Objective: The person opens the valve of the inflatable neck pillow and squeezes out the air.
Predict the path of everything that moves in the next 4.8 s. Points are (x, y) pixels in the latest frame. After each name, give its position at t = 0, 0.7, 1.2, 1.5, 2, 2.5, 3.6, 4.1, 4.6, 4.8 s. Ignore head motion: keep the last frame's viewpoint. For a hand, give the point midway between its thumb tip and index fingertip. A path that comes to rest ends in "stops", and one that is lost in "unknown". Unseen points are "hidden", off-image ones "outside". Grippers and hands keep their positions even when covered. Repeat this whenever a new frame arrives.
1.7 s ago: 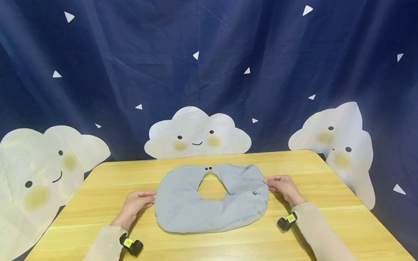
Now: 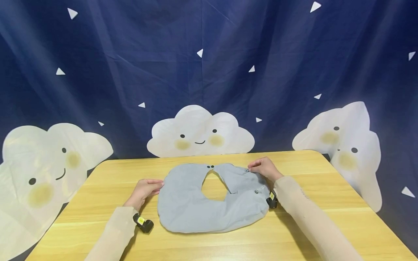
left hand: (161, 185) (161, 185) (161, 185) (160, 184) (160, 184) (158, 188) (158, 208) stops
right hand: (248, 169) (248, 170) (256, 165) (258, 165) (258, 166) (267, 179) (268, 214) (267, 217) stops

